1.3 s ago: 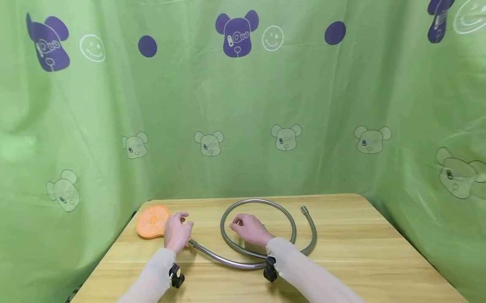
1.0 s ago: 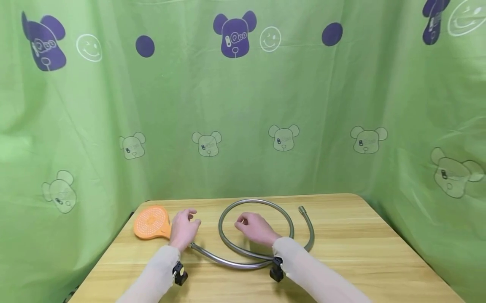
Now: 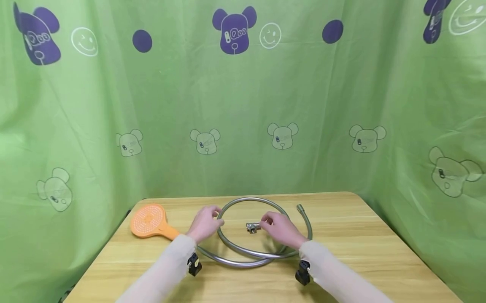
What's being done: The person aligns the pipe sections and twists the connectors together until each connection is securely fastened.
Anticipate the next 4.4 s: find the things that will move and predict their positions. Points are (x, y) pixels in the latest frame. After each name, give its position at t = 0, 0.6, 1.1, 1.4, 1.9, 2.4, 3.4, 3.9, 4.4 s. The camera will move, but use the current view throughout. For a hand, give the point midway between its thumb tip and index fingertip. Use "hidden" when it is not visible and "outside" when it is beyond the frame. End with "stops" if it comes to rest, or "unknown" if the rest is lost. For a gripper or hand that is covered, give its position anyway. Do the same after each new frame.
left hand: (236, 215) (244, 217) (250, 218) (252, 218) (257, 219) (260, 222) (263, 223) stops
right hand: (271, 222) (283, 221) (294, 219) (298, 219) (306, 217) (312, 214) (316, 216) stops

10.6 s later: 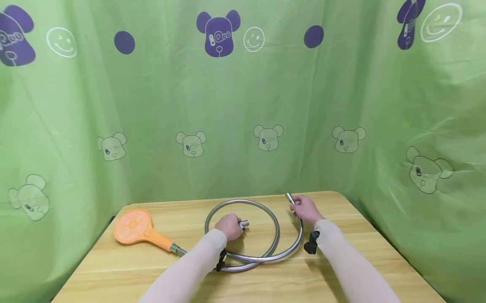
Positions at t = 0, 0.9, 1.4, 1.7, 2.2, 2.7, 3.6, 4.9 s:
silver shower hose with orange shower head: (248, 259) (248, 261) (247, 261) (245, 261) (244, 262) (243, 266) stops
small chrome valve fitting: (243, 224) (239, 221) (239, 218) (238, 216) (237, 214) (239, 212) (237, 215) (238, 217)
left hand: (254, 228) (251, 225) (252, 222) (251, 220) (250, 216) (252, 216) (249, 218) (249, 220)
right hand: (302, 203) (296, 199) (288, 200) (282, 199) (274, 201) (266, 206) (262, 213) (262, 218)

